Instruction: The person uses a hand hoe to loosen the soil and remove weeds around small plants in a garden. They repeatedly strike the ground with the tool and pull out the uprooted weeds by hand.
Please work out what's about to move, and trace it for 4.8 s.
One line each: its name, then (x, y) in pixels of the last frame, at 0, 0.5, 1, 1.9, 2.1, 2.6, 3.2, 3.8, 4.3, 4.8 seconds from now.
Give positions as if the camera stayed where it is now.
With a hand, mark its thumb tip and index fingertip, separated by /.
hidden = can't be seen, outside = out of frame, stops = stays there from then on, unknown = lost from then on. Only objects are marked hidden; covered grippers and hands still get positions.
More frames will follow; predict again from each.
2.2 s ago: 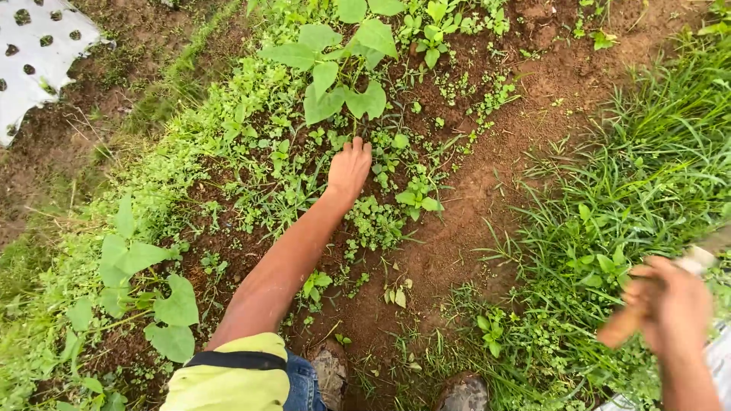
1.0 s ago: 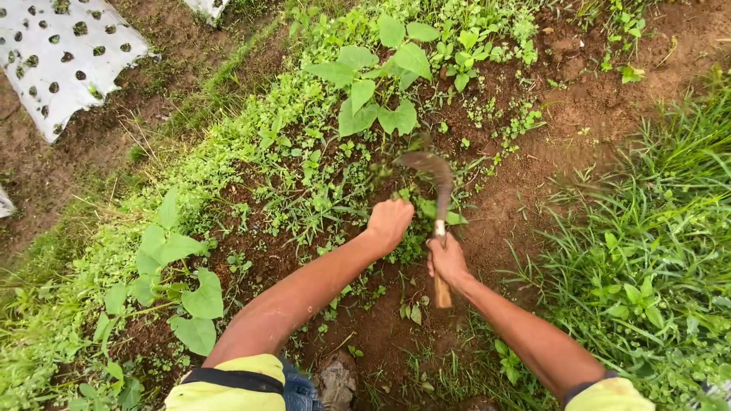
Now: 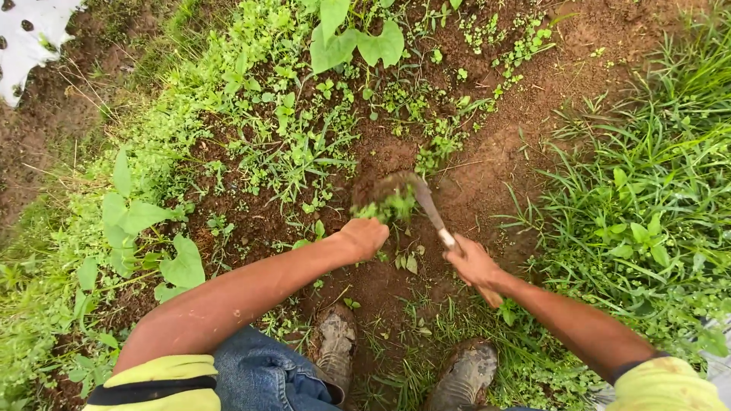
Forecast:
curved-blade hand hoe with wooden handle: (442, 232) (450, 229) (449, 171) (450, 140) (440, 178) (465, 143) (468, 189) (477, 194) (458, 197) (453, 213)
left hand: (370, 246)/(372, 245) (381, 244)/(382, 248) (396, 241)/(402, 237) (400, 244)/(404, 236) (396, 240)/(400, 233) (401, 260)/(403, 253) (396, 228)/(398, 211) (413, 261)/(411, 253) (418, 286)/(419, 279) (416, 288)/(415, 282)
right hand: (451, 251)/(451, 251) (453, 246)/(453, 249) (445, 188)/(443, 189) (440, 168)/(439, 166) (442, 197)/(441, 196) (451, 168)/(451, 166) (459, 207)/(459, 210) (467, 218)/(468, 220) (459, 223)/(460, 221) (469, 232)/(471, 223)

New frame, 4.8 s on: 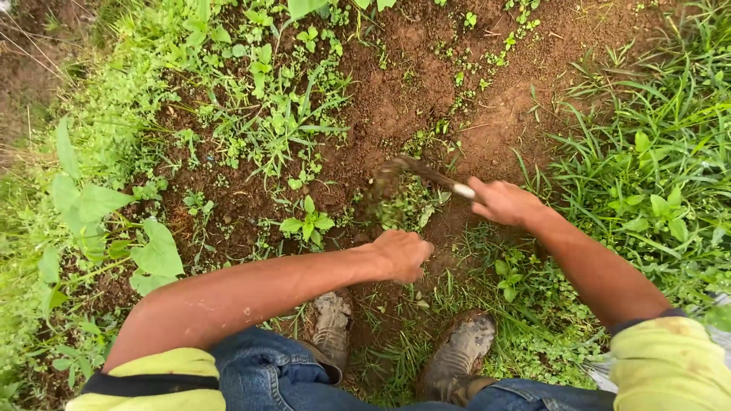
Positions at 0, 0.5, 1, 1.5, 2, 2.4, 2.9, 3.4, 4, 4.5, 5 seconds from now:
curved-blade hand hoe with wooden handle: (457, 187) (486, 183) (481, 183) (441, 120) (430, 97) (440, 92) (383, 102) (343, 94) (364, 107) (372, 138) (338, 124)
left hand: (416, 271)/(415, 264) (412, 266)/(412, 258) (359, 220)/(364, 211) (283, 143)/(295, 131) (307, 106)/(308, 95) (341, 150)/(340, 139) (316, 197)/(315, 182) (304, 235)/(304, 220) (298, 240)/(299, 222) (304, 232)/(301, 212) (305, 236)/(302, 216)
right hand: (474, 209)/(476, 198) (482, 210)/(490, 206) (475, 211)/(485, 207) (425, 150)/(423, 156) (418, 129)/(417, 133) (420, 132)/(423, 131) (359, 129)/(365, 125) (316, 121)/(324, 120) (354, 151)/(355, 141) (367, 179)/(363, 181) (346, 152)/(346, 148)

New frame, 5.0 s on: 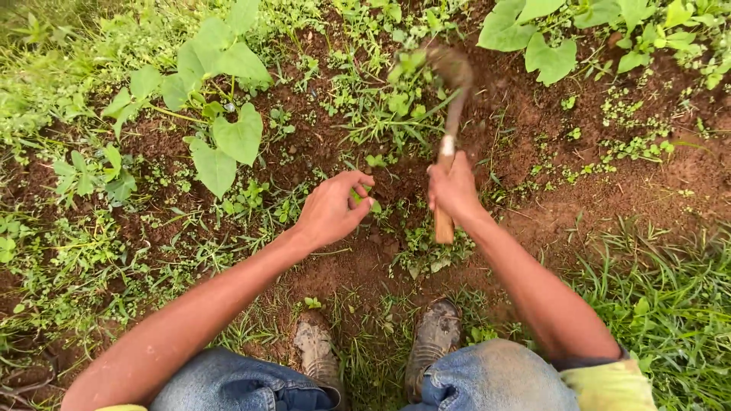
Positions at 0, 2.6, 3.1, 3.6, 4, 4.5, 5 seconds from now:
curved-blade hand hoe with wooden handle: (449, 139) (433, 192) (460, 186) (472, 174) (466, 182) (422, 129) (415, 165)
right hand: (438, 164)/(439, 161) (431, 224)/(430, 217) (441, 217)/(442, 214) (444, 203)/(448, 199) (441, 208)/(438, 206) (411, 164)/(414, 162) (413, 195)/(414, 189)

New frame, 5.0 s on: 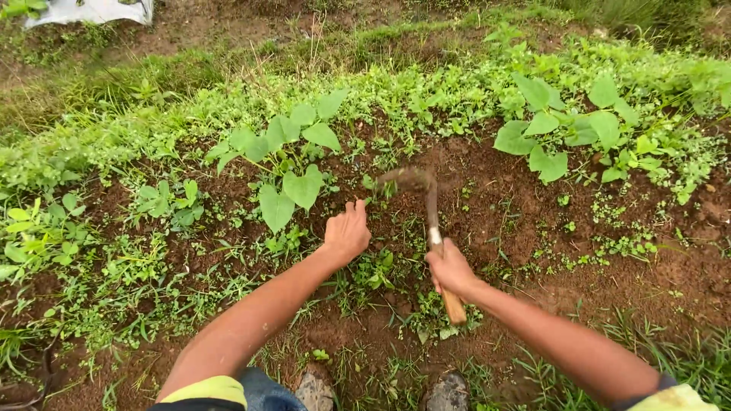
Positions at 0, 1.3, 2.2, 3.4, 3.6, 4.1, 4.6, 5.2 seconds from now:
curved-blade hand hoe with wooden handle: (434, 229) (389, 233) (391, 239) (431, 251) (435, 267) (444, 307) (434, 299) (420, 282)
left hand: (358, 230)/(357, 211) (337, 258)/(330, 241) (346, 277)/(341, 259) (363, 276)/(357, 256) (366, 278)/(359, 258) (373, 287)/(366, 263) (381, 315)/(374, 287) (380, 332)/(370, 331)
right hand: (431, 254)/(431, 250) (388, 255)/(388, 250) (388, 267)/(389, 264) (426, 277)/(427, 274) (433, 288)/(434, 285) (444, 332)/(445, 323) (436, 327)/(435, 319) (423, 309)/(423, 299)

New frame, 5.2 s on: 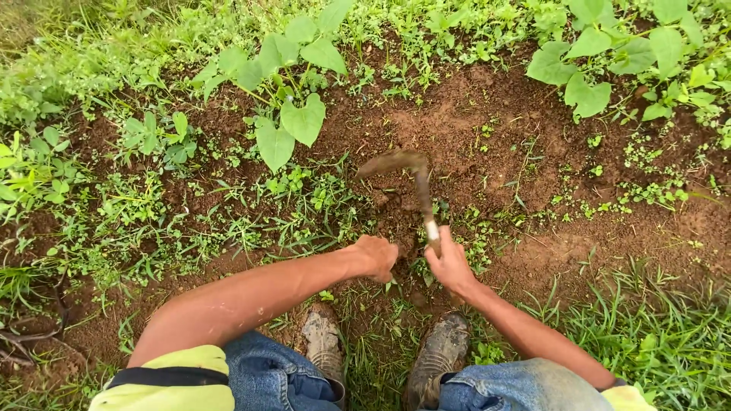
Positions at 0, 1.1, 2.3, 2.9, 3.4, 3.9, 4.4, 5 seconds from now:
curved-blade hand hoe with wooden handle: (431, 225) (475, 191) (417, 144) (409, 129) (419, 156) (423, 170) (390, 210) (351, 214)
left hand: (388, 274)/(377, 272) (361, 195)/(359, 180) (347, 161)/(348, 145) (353, 163)/(348, 140) (359, 165)/(353, 150) (350, 178)/(345, 162) (341, 245)/(327, 240) (326, 257)/(319, 255)
right hand: (432, 252)/(433, 242) (460, 218)/(462, 211) (411, 156)/(407, 163) (401, 149)/(397, 156) (412, 171)/(409, 179) (419, 185)/(417, 191) (388, 226)/(386, 231) (359, 231)/(360, 234)

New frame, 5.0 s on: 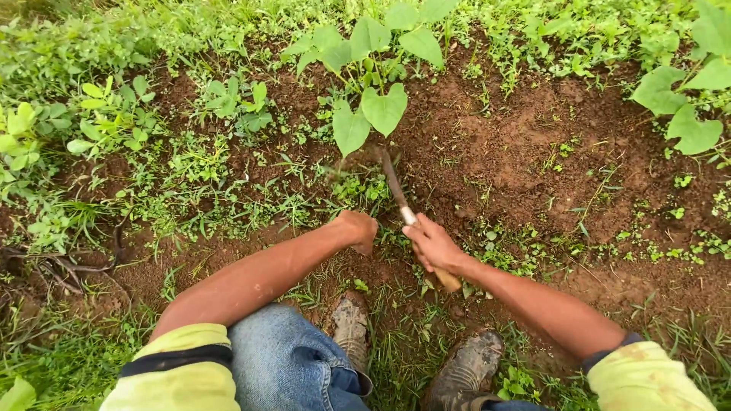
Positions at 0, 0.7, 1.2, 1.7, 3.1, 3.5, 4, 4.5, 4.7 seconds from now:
curved-blade hand hoe with wooden handle: (404, 210) (458, 209) (550, 138) (525, 137) (560, 92) (552, 86) (526, 72) (501, 65) (498, 62)
left hand: (363, 247)/(356, 243) (378, 237)/(370, 233) (440, 137)/(441, 126) (453, 117)/(455, 101) (448, 121)/(449, 104) (450, 126)/(443, 111) (459, 131)/(446, 111) (456, 136)/(445, 112) (456, 136)/(447, 113)
right hand: (409, 228)/(409, 232) (460, 231)/(462, 226) (520, 143)/(520, 148) (497, 143)/(497, 146) (526, 95)/(525, 100) (533, 93)/(531, 95) (516, 85)/(511, 88) (493, 78)/(488, 82) (486, 83)/(482, 90)

